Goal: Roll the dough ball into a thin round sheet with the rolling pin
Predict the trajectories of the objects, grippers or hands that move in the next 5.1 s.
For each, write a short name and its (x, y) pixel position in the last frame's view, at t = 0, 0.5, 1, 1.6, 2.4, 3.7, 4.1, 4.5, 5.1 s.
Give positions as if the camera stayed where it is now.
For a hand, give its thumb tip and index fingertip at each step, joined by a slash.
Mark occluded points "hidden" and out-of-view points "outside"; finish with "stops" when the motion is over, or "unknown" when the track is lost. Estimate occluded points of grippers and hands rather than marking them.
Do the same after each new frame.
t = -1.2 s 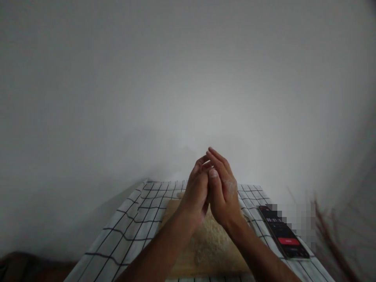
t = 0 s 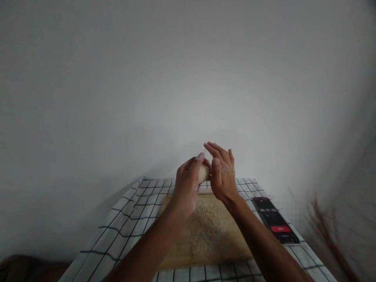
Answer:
pale dough: (203, 172) (207, 208) (207, 211) (207, 214) (205, 218) (206, 223) (205, 224) (205, 221) (206, 220)
wooden rolling pin: (203, 190) (203, 190) (210, 189) (228, 160) (223, 195) (217, 201) (203, 238) (206, 234) (206, 240)
left hand: (204, 157)/(207, 164) (212, 209)/(215, 205) unknown
right hand: (214, 159)/(205, 147) (211, 190)/(211, 190) (210, 188)/(210, 188) (218, 166)/(218, 174) (229, 200)/(235, 211) (235, 198)/(244, 212) (222, 219)/(234, 223) (224, 208)/(232, 220) (225, 211)/(240, 227)

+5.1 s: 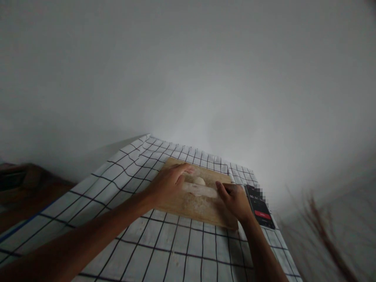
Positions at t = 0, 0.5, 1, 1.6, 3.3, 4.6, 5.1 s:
wooden rolling pin: (201, 190) (200, 192) (201, 188) (203, 191) (202, 186) (201, 181) (204, 188)
right hand: (218, 183)/(225, 200) (217, 184)/(223, 201) (219, 180)/(222, 196) (222, 179)/(224, 194) (211, 189)/(220, 192) (218, 171)/(215, 176) (221, 185)/(215, 180)

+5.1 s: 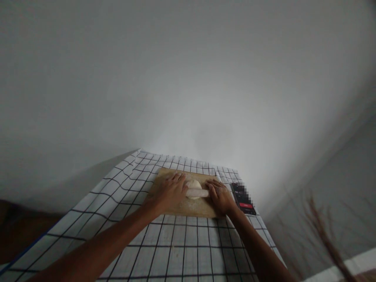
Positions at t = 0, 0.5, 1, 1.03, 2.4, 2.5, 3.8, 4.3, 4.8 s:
wooden rolling pin: (196, 193) (194, 190) (196, 195) (196, 196) (196, 193) (195, 195) (197, 201) (195, 189) (196, 200)
left hand: (187, 185)/(187, 178) (184, 185)/(186, 182) (187, 186)/(188, 176) (187, 187)/(188, 177) (187, 184)/(187, 176) (188, 185)/(188, 176) (189, 194)/(190, 181) (186, 184)/(185, 179) (189, 194)/(190, 182)
right hand: (210, 187)/(205, 184) (206, 179)/(202, 179) (211, 190)/(206, 187) (211, 191)/(206, 188) (210, 183)/(206, 183) (211, 186)/(206, 184) (212, 194)/(208, 189) (204, 175)/(200, 176) (210, 193)/(205, 189)

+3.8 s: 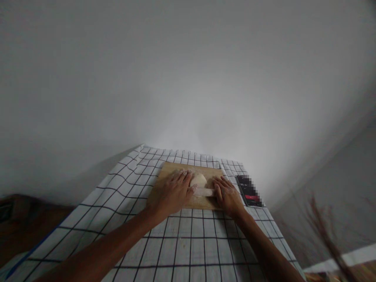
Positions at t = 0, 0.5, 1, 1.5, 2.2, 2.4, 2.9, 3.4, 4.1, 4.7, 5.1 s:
wooden rolling pin: (201, 192) (198, 181) (200, 191) (198, 181) (202, 190) (200, 185) (200, 181) (203, 189) (199, 180) (200, 185) (201, 180)
left hand: (193, 186)/(193, 173) (189, 176)/(189, 171) (193, 186)/(193, 173) (189, 174)/(188, 167) (193, 186)/(195, 173) (192, 180)/(193, 172) (191, 175)/(191, 168) (194, 187)/(196, 174) (190, 172)/(189, 166) (192, 177)/(195, 169) (200, 164)/(202, 164)
right hand: (216, 185)/(212, 180) (207, 167)/(204, 168) (214, 184)/(209, 180) (206, 166)/(205, 169) (217, 185)/(211, 180) (212, 174)/(210, 175) (209, 167)/(206, 167) (216, 183)/(211, 180) (207, 166)/(205, 167) (214, 182)/(209, 179) (215, 178)/(209, 176)

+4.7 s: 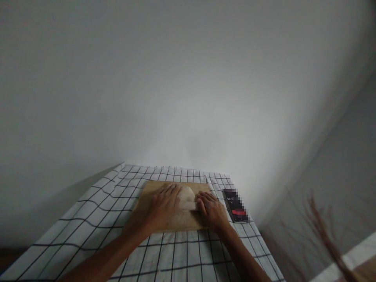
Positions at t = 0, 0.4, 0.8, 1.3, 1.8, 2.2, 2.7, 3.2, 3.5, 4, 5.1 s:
wooden rolling pin: (186, 205) (188, 199) (186, 201) (182, 207) (186, 199) (186, 200) (176, 208) (181, 208) (186, 189) (187, 199) (188, 197)
left hand: (178, 197)/(181, 188) (186, 181)/(189, 181) (181, 185)/(184, 180) (173, 196)/(178, 189) (194, 179)/(194, 179) (186, 182)/(189, 181) (165, 200)/(172, 194) unknown
right hand: (200, 201)/(196, 198) (201, 197)/(196, 194) (197, 198)/(195, 195) (190, 212)/(194, 198) (196, 203)/(197, 196) (195, 203)/(195, 197) (184, 219)/(188, 206) (194, 203)/(198, 198) (199, 184)/(201, 184) (203, 190)/(201, 190) (202, 189)/(199, 186)

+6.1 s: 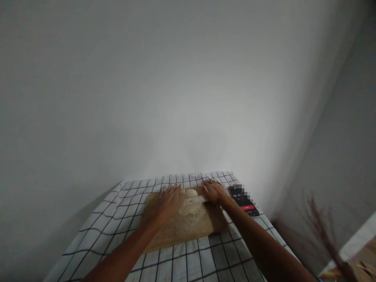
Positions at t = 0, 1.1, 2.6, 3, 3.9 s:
wooden rolling pin: (193, 201) (193, 210) (196, 213) (196, 202) (194, 216)
right hand: (204, 187)/(202, 188) (207, 205)/(205, 202) (212, 208)/(207, 203) (207, 188)/(205, 187) (209, 218)/(210, 211)

